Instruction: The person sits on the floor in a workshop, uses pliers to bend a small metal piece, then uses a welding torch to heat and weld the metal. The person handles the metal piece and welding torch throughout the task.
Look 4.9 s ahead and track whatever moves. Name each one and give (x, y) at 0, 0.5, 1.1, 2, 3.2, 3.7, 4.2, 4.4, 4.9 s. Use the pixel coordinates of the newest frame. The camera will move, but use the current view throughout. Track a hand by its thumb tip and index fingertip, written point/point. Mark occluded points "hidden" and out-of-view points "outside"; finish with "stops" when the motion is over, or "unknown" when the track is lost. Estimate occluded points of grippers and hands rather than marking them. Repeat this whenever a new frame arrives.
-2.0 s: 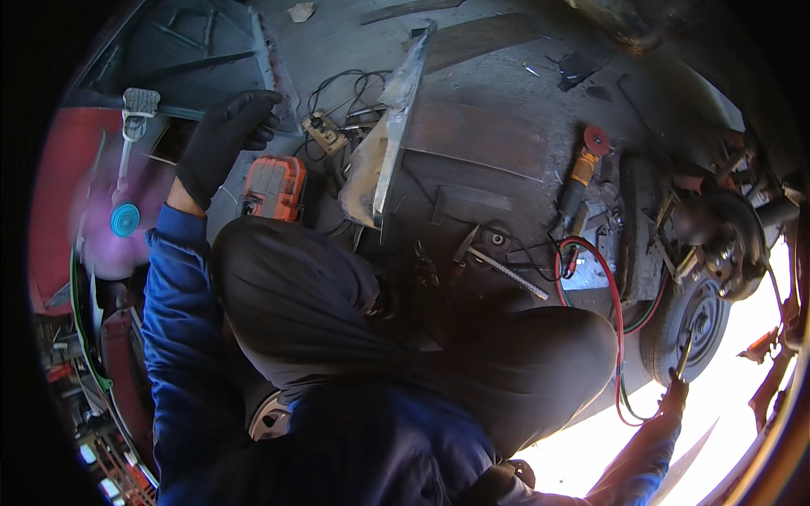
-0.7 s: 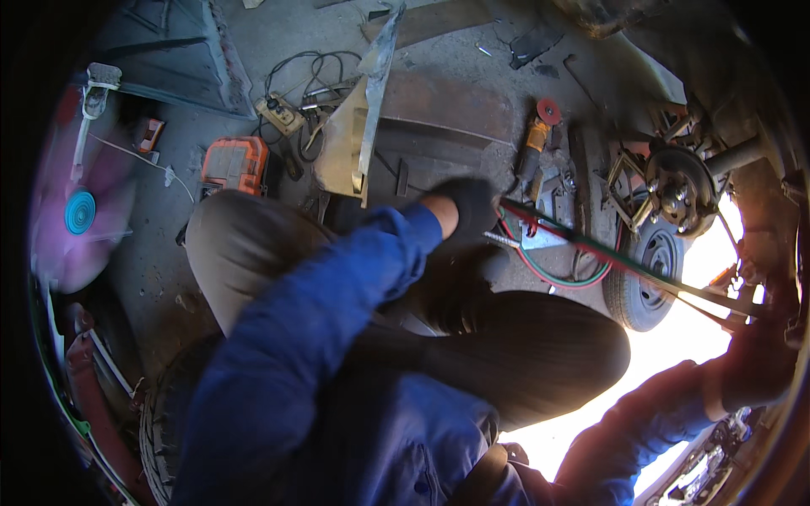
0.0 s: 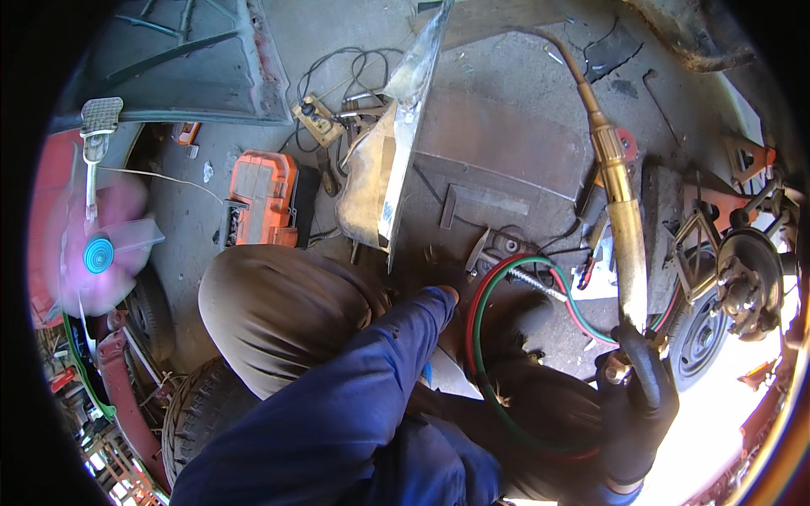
brass welding torch with hoses: (618, 190) (647, 193) (692, 203) (539, 192) (503, 192) (491, 164) (474, 170) (473, 164) (542, 153)
small orange lighter: hidden hidden (493, 121) (282, 46) (488, 266) (513, 207) (534, 196) (540, 189) (607, 302)
left hand: (464, 280)/(456, 277) (468, 272)/(460, 270) (489, 148)/(491, 115) (279, 13)/(325, 18) (499, 240)/(503, 235) (515, 224)/(517, 223) (496, 222)/(501, 221) (491, 217)/(494, 214) (506, 314)/(506, 248)
right hand: (601, 371)/(616, 332) (582, 406)/(626, 360) (605, 415)/(644, 372) (542, 444)/(554, 372) (522, 408)/(520, 350) (533, 339)/(548, 284) (520, 339)/(533, 291) (515, 340)/(521, 293) (581, 317)/(574, 284)

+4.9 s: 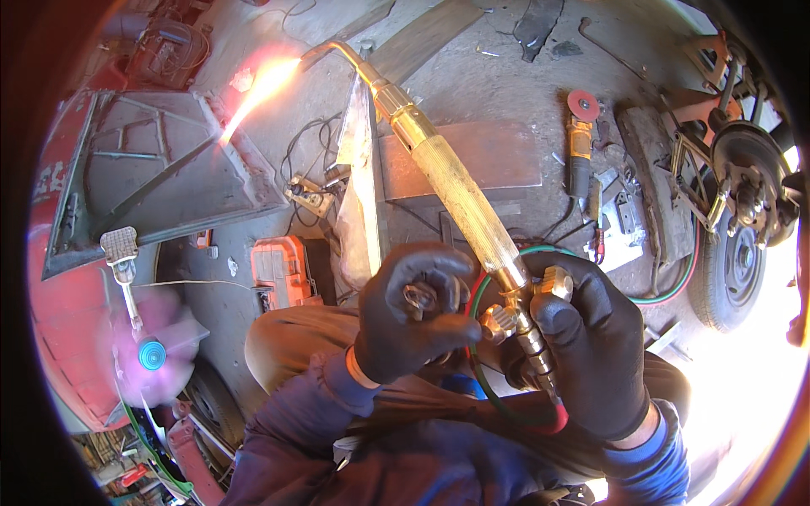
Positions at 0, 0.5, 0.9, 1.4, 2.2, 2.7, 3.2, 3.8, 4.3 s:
brass welding torch with hoses: (443, 171) (455, 180) (456, 183) (458, 186) (520, 160) (587, 185) (593, 177) (589, 187) (602, 161)
small orange lighter: (419, 297) (456, 347) (454, 345) (455, 343) (467, 333) (461, 270) stops
left hand: (473, 319)/(454, 262) (502, 353)/(501, 290) (498, 358)/(490, 291) (500, 358)/(494, 290) (469, 339)/(464, 319) (475, 325)/(474, 317) outside outside (467, 292)/(463, 293)
right hand: (533, 303)/(528, 272) (540, 302)/(524, 278) (536, 302)/(522, 276) (535, 305)/(522, 277) (585, 291)/(581, 252) (627, 336)/(636, 282) (629, 321)/(638, 268) (623, 304)/(631, 256) (644, 305)/(650, 259)

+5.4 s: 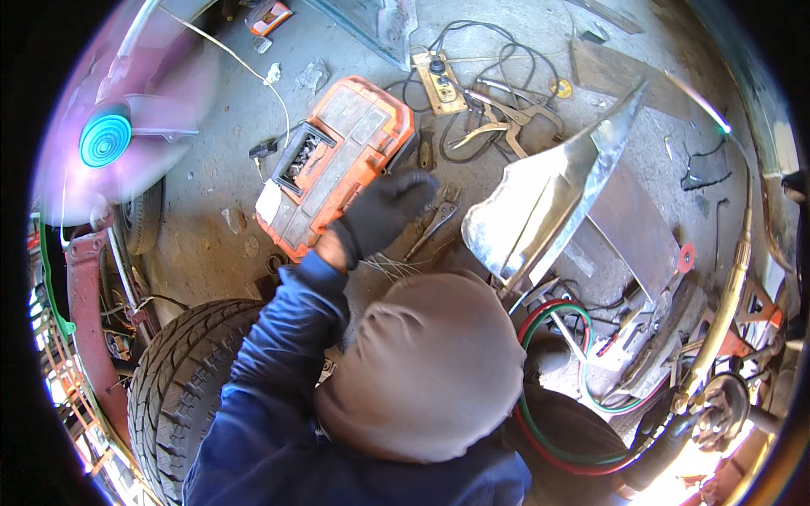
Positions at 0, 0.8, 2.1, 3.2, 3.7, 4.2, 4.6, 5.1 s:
brass welding torch with hoses: (730, 304) (739, 296) (718, 346) (731, 309) (702, 311) (693, 300) (695, 299) (673, 300)
small flat shiny metal strip: hidden hidden hidden hidden (506, 248) (525, 202) (526, 156) (561, 155)
pointed bent sheet-metal panel: (551, 196) (551, 196) (551, 196) (551, 196) (551, 196) (551, 196) (551, 196) (575, 162)
left hand: (428, 196)/(435, 187) (410, 187)/(420, 174) (392, 120)/(402, 88) (425, 262)/(420, 264) (520, 232)/(499, 209) (518, 204)/(510, 205) (509, 178)/(515, 171) (565, 192)/(560, 184)
right hand: (699, 404)/(682, 385) (707, 391)/(686, 384) (688, 417)/(683, 398) (695, 394)/(692, 379) (671, 403)/(677, 369) (670, 402)/(668, 367) (689, 403)/(668, 371) (674, 403)/(643, 375)

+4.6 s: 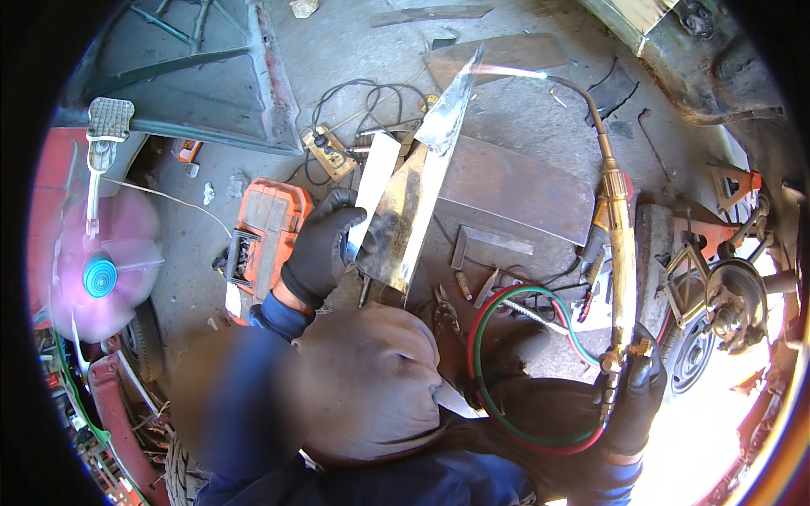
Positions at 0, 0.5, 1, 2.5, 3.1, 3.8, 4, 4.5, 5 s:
brass welding torch with hoses: (621, 240) (600, 251) (602, 244) (574, 229) (571, 229) (564, 226) stops
small flat shiny metal strip: (372, 192) (412, 170) (418, 157) (424, 190) (423, 186) stops
pointed bent sheet-metal panel: (418, 183) (437, 165) stops
left hand: (362, 221)/(370, 210) (428, 203)/(427, 196) (438, 193)/(439, 185) (424, 220)/(429, 219) (422, 202)/(427, 211) (419, 223)/(423, 209) (418, 212)/(421, 208) (413, 223)/(425, 205) (416, 218)/(422, 207)
right hand: (649, 364)/(627, 327) (632, 368)/(600, 341) (633, 361)/(602, 334) (628, 342)/(583, 318) (625, 326)/(581, 314) (618, 323)/(577, 314) stops

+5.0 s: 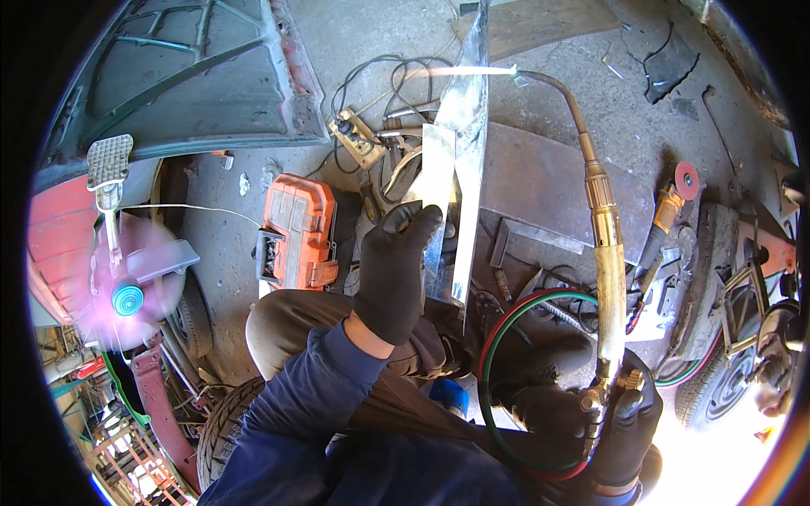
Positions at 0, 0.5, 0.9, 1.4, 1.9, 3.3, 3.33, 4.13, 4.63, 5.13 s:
brass welding torch with hoses: (609, 249) (608, 248) (607, 249) (608, 248) (608, 248) (557, 273) stops
right hand: (644, 393)/(607, 359) (643, 394)/(607, 360) (645, 393)/(608, 356) (644, 395)/(608, 355) (641, 394)/(607, 360) (605, 400)/(577, 369) (605, 400)/(576, 369) (602, 401)/(578, 364) stops

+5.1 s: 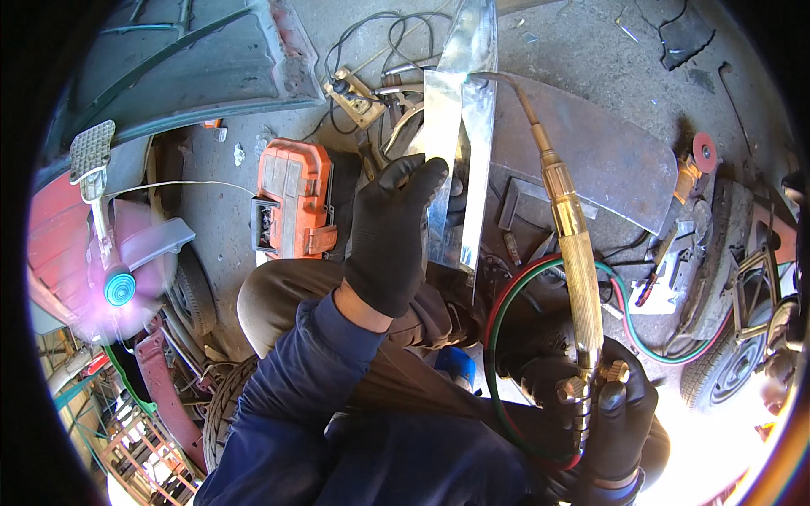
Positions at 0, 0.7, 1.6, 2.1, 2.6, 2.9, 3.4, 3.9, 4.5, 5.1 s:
right hand: (621, 386)/(599, 340) (623, 388)/(598, 342) (620, 389)/(601, 342) (620, 389)/(602, 340) (623, 390)/(599, 340) (623, 389)/(599, 339) (622, 388)/(599, 341) (623, 388)/(600, 340) (624, 389)/(600, 340) (635, 403)/(598, 364)

